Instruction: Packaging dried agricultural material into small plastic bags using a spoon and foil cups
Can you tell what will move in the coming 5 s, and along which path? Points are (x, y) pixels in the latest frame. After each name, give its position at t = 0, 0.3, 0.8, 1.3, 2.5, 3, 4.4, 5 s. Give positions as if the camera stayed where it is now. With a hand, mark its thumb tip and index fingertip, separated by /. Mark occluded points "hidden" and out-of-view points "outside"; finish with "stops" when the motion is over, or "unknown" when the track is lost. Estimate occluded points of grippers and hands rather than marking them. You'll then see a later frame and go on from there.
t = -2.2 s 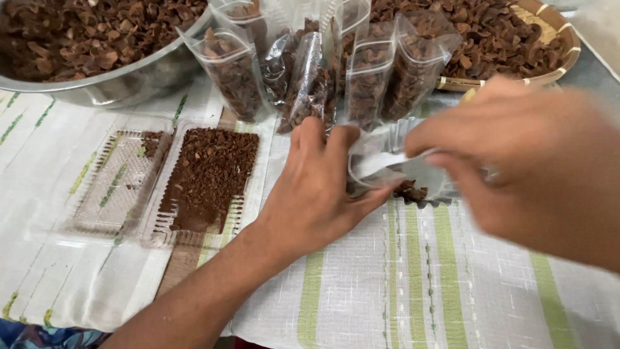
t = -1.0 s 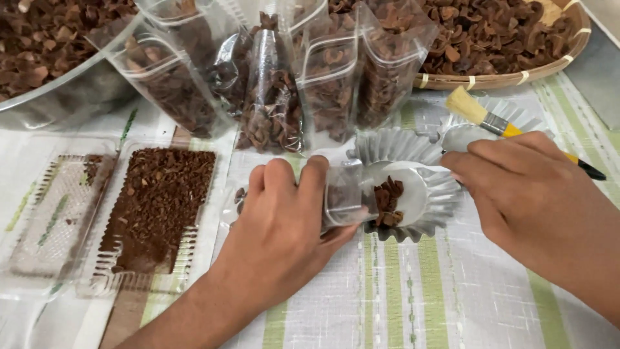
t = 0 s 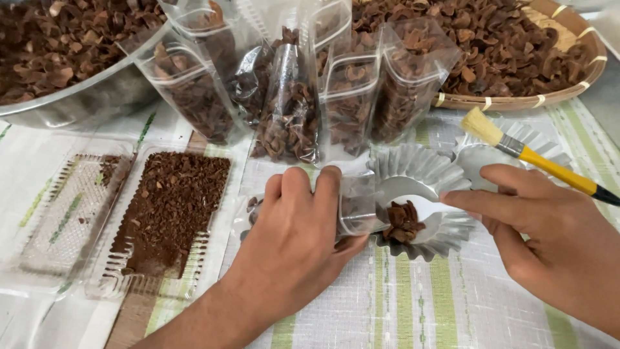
white plastic spoon: (436, 207) (439, 211) (453, 192) (464, 183) (479, 191) (454, 238) (440, 233) (400, 218)
clear zip bag of dried husks: (344, 207) (342, 205) (340, 202) (339, 201) (351, 202) (354, 206) (339, 201) (359, 229)
fluted foil cup: (418, 202) (418, 202) (418, 202) (418, 202) (418, 202) (432, 230) (434, 236) (434, 236)
left hand: (379, 239)/(329, 179) (375, 237)/(330, 179) (371, 232)/(328, 173) (379, 230)/(328, 182) (376, 228)/(332, 197) (383, 231)/(338, 196) (374, 223)/(332, 178) (394, 269)/(354, 200)
right hand: (492, 214)/(447, 195) (474, 209)/(447, 201) (489, 194)/(472, 187) (503, 190)/(486, 182) (505, 170)/(484, 170) (475, 240)/(459, 240) (473, 239)/(455, 223) (435, 234)/(417, 194)

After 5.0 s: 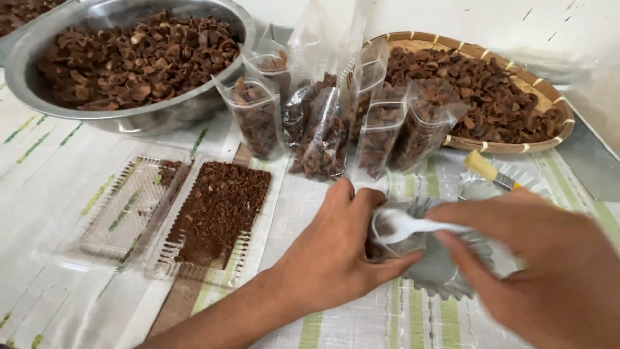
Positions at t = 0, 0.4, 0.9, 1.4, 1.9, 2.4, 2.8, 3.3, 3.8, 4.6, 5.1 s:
white plastic spoon: (418, 226) (459, 199) (455, 252) (450, 243) (456, 237) (468, 252) (439, 242) (432, 224) (439, 222) (451, 213) (445, 216)
clear zip bag of dried husks: (386, 233) (374, 218) (382, 220) (375, 219) (372, 220) (374, 218) (372, 217) (370, 214) stops
fluted foil cup: (443, 248) (443, 248) (443, 248) (443, 248) (443, 248) (443, 248) (436, 240) (430, 226) (430, 223) (427, 216) (427, 216)
left hand: (414, 264)/(381, 210) (400, 243)/(364, 198) (400, 244)/(364, 220) (402, 244)/(364, 210) (398, 245)/(364, 198) (400, 246)/(361, 208) (400, 240)/(360, 198) (396, 239)/(358, 200) (396, 238)/(361, 194) (395, 235)/(360, 195) (396, 236)/(357, 199)
right hand: (445, 238)/(432, 208) (494, 208)/(476, 191) (477, 259)/(467, 250) (469, 258)/(461, 245) (482, 250)/(474, 231) (490, 260)/(488, 248) (461, 261)/(457, 249) (447, 240)/(440, 232) (456, 239)/(448, 230) (465, 230)/(463, 223) (462, 234)/(470, 247)

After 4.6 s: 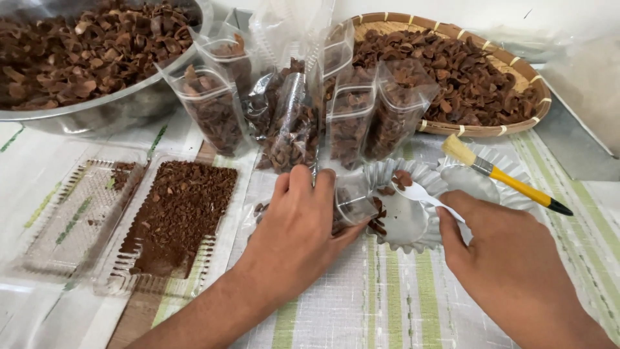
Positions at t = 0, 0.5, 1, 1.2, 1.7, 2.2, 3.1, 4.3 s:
white plastic spoon: (429, 199) (424, 202) (429, 220) (436, 211) (435, 191) (410, 200) (421, 186) (437, 206)
left hand: (371, 226)/(332, 185) (371, 227)/(330, 189) (370, 227)/(327, 192) (368, 227)/(328, 187) (368, 227)/(326, 192) (370, 224)/(324, 191) (365, 226)/(323, 188) (371, 225)/(325, 195)
right hand: (443, 216)/(442, 209) (441, 221)/(450, 234) (452, 229)/(442, 226) (464, 222)/(454, 213) (462, 205)/(464, 220) (455, 209)/(420, 196) (475, 225)/(442, 190) (483, 215)/(462, 204)

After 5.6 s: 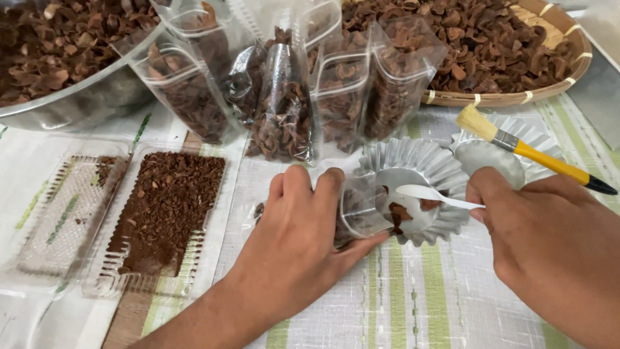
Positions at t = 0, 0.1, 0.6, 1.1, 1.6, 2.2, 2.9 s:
white plastic spoon: (439, 198) (439, 199) (432, 206) (429, 222) (435, 211) (344, 192) (425, 206)
clear zip bag of dried husks: (347, 208) (351, 211) (356, 217) (354, 212) (339, 200) (326, 211) (349, 212)
left hand: (391, 236)/(336, 189) (394, 238)/(339, 191) (398, 241)/(341, 201) (390, 241)/(345, 187) (377, 232)/(328, 166) (374, 245)/(322, 167) (390, 234)/(331, 198)
right hand: (493, 221)/(476, 210) (494, 224)/(474, 209) (503, 232)/(447, 193) (483, 238)/(434, 211) (480, 211)/(434, 210) (428, 230)/(369, 205) (482, 237)/(433, 195)

